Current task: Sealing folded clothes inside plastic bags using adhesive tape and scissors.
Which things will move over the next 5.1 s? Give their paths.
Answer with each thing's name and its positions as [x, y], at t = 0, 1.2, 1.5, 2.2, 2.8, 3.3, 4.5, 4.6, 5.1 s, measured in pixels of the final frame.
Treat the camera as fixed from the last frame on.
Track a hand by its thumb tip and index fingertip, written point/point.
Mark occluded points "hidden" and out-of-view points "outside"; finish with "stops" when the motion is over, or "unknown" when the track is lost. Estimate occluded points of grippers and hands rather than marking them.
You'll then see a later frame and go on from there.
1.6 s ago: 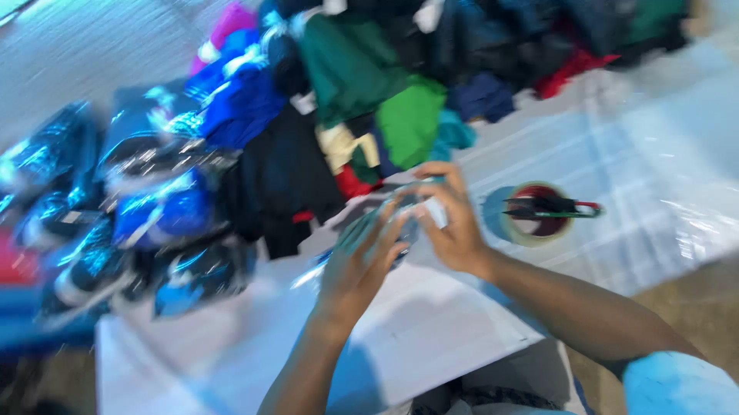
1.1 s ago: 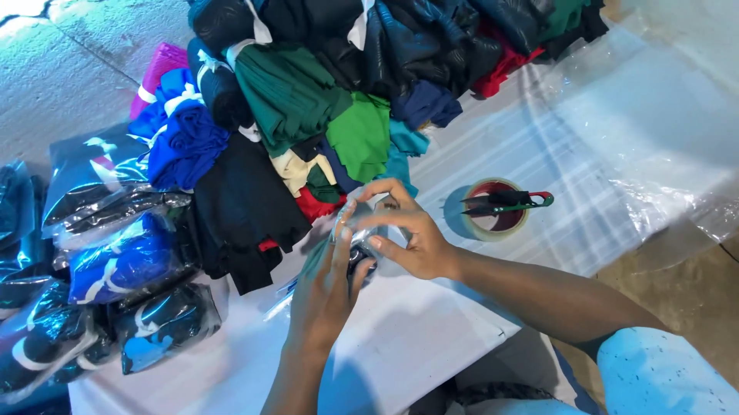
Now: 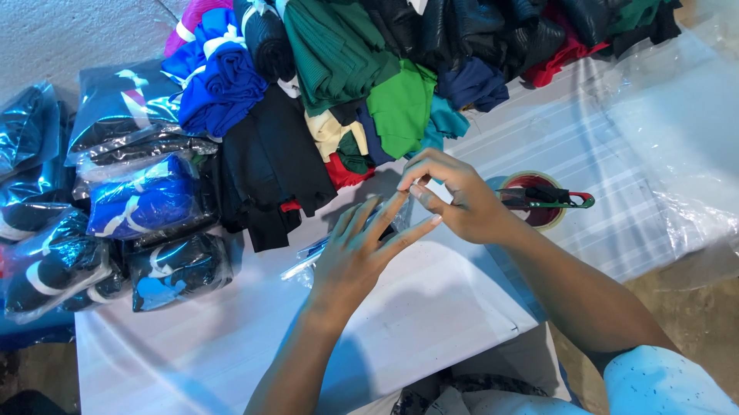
navy clothes in clear plastic bag: [352, 240] [352, 240] [349, 238] [351, 238] [352, 239] [355, 233] [347, 237] [347, 237] [366, 230]
left hand: [369, 232]/[431, 217] [379, 237]/[441, 226] [373, 233]/[429, 219] [384, 234]/[423, 215] [400, 236]/[401, 194] [390, 228]/[382, 185] [386, 245]/[379, 212] [381, 236]/[376, 210] [399, 239]/[381, 215]
right hand: [414, 188]/[400, 189] [413, 193]/[413, 202] [419, 188]/[419, 198] [403, 195]/[408, 196] [403, 215]/[414, 222] [411, 187]/[438, 142] [406, 183]/[433, 139] [415, 175]/[440, 137] [411, 208]/[412, 158]

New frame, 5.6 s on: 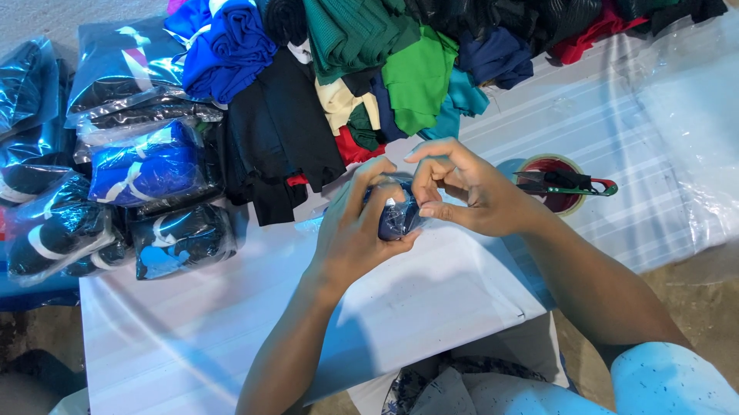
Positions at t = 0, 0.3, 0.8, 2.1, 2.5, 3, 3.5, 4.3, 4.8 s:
left hand: [414, 224]/[397, 196] [419, 226]/[403, 197] [419, 229]/[405, 201] [415, 229]/[403, 206] [413, 227]/[396, 200] [419, 230]/[404, 198] [418, 230]/[408, 202] [422, 226]/[408, 201] [422, 231]/[421, 200]
right hand: [422, 208]/[406, 160] [421, 203]/[409, 156] [418, 197]/[406, 151] [412, 193]/[405, 152] [429, 190]/[425, 138] [423, 200]/[412, 162] [416, 204]/[408, 161] [414, 196]/[411, 154] [422, 193]/[415, 144]

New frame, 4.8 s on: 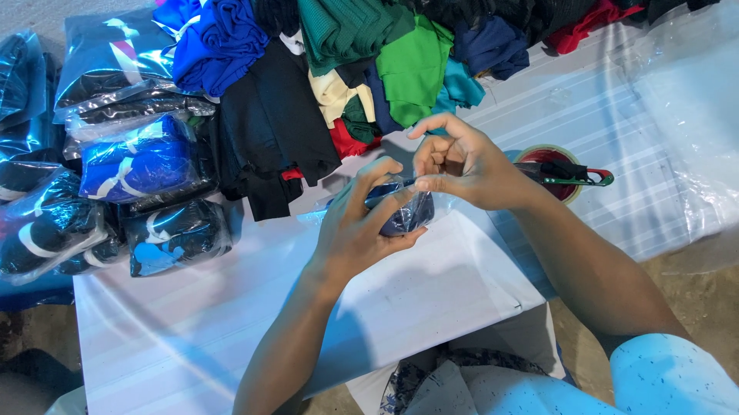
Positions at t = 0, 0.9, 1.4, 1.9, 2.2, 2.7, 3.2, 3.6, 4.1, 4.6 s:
navy clothes in clear plastic bag: [385, 207] [372, 196] [366, 201] [355, 206] [357, 199] [336, 176] [330, 182] stops
roll of clear adhesive tape: [546, 176] [546, 176] [546, 176] [546, 176] [546, 176] [546, 176] [537, 189] [486, 219] [429, 283] [436, 287]
green and black thread snips: [560, 174] [560, 174] [560, 174] [560, 174] [560, 174] [560, 174] [561, 180] [533, 218] [503, 262] [470, 231]
left hand: [418, 224]/[416, 192] [402, 206]/[383, 173] [404, 205]/[380, 171] [391, 224]/[382, 160] [391, 224]/[364, 165] [374, 178]/[343, 136] [368, 208]/[368, 212] [428, 268]/[398, 245] [443, 297]/[397, 218] [452, 305]/[407, 219]
right hand: [418, 185]/[410, 135] [418, 175]/[408, 131] [400, 204]/[375, 162] [416, 179]/[392, 141] [387, 196]/[378, 154] [413, 168]/[406, 117] [505, 225]/[562, 163] [479, 247]/[512, 193] [450, 261]/[474, 237] [427, 234]/[456, 224]

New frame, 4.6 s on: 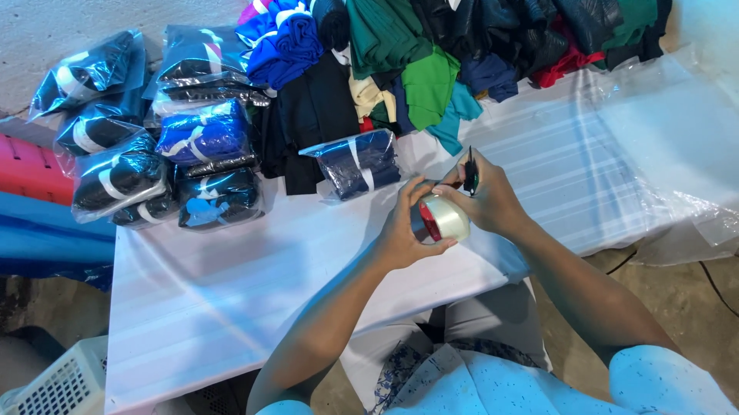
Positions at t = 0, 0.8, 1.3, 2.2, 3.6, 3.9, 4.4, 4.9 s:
roll of clear adhesive tape: [443, 219] [441, 223] [437, 222] [426, 209] [425, 219] [425, 223] [401, 189] [391, 178]
green and black thread snips: [471, 174] [469, 183] [456, 155] [457, 162] [450, 148] [429, 152] [442, 145] [430, 139]
left hand: [454, 246]/[422, 177] [443, 241]/[429, 184] [440, 243]/[424, 191] [432, 242]/[391, 158] [431, 259]/[399, 167] [434, 262]/[397, 170] [421, 231]/[369, 152] [418, 222]/[364, 150]
right hand: [437, 190]/[460, 181] [444, 196]/[464, 186] [427, 180]/[450, 165] [422, 183]/[447, 177] [424, 184]/[448, 168] [412, 195]/[432, 172] [436, 142]/[446, 175] [430, 163]/[450, 162]

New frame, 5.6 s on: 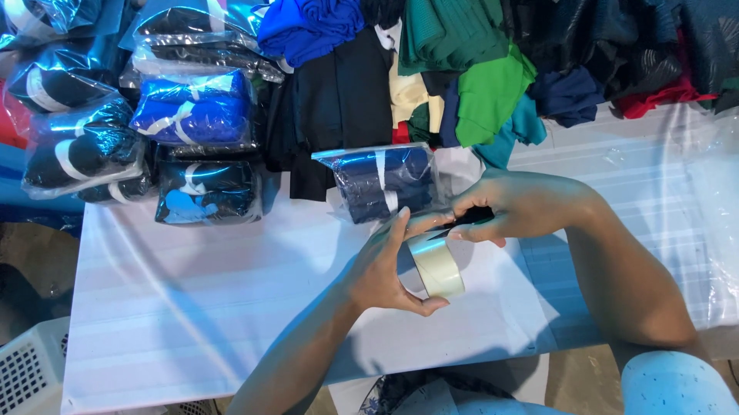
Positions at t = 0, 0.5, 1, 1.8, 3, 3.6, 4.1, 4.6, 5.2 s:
roll of clear adhesive tape: [435, 266] [435, 266] [437, 266] [436, 265] [435, 266] [434, 265] [425, 250] [573, 215] [599, 222]
green and black thread snips: [464, 220] [461, 221] [458, 228] [450, 227] [446, 232] [444, 239] [472, 197] [590, 197] [604, 219]
left hand: [445, 303]/[401, 202] [444, 298]/[401, 200] [449, 296]/[404, 202] [442, 298]/[399, 204] [445, 297]/[399, 202] [439, 293]/[373, 199] [433, 284]/[335, 213] [404, 235]/[357, 181] [394, 223]/[378, 175]
right hand: [458, 230]/[470, 249] [457, 226]/[477, 243] [448, 235]/[473, 245] [449, 235]/[471, 244] [443, 241]/[477, 249] [444, 249]/[470, 256] [446, 253]/[436, 188] [537, 236]/[586, 205] [474, 242]/[499, 192]

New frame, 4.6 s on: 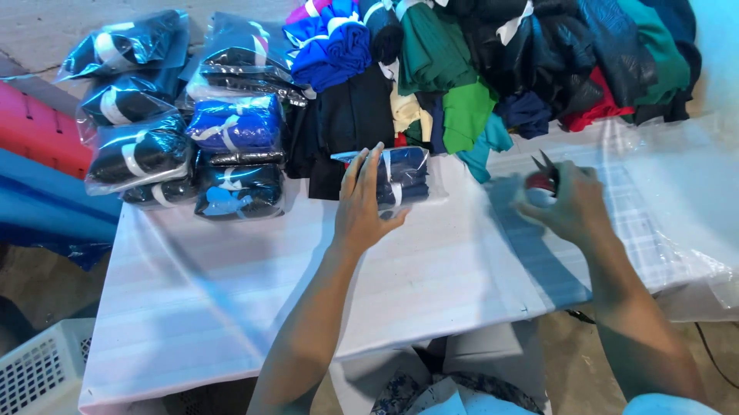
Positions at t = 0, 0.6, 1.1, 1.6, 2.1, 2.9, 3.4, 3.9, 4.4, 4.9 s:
navy clothes in clear plastic bag: [390, 176] [390, 177] [412, 180] [382, 194] [386, 190] [383, 189] [384, 199] [401, 208] [403, 213] [401, 215]
roll of clear adhesive tape: [540, 194] [561, 204] stops
green and black thread snips: [550, 175] [564, 199] stops
left hand: [410, 208]/[377, 153] [400, 204]/[391, 151] [430, 207]/[391, 157] [420, 199]/[407, 169] [431, 191]/[433, 170] [426, 189]/[418, 157] [425, 206]/[415, 169] [436, 219]/[430, 192] [442, 230]/[437, 202] [443, 235]/[436, 204]
right hand: [514, 206]/[547, 179] [467, 204]/[482, 166] [430, 202]/[442, 154] [427, 218]/[423, 168] [448, 184]/[441, 180] [454, 197]/[459, 201] [465, 182]/[467, 193] [459, 198]/[465, 207] [449, 202]/[455, 206] [446, 202]/[453, 204]

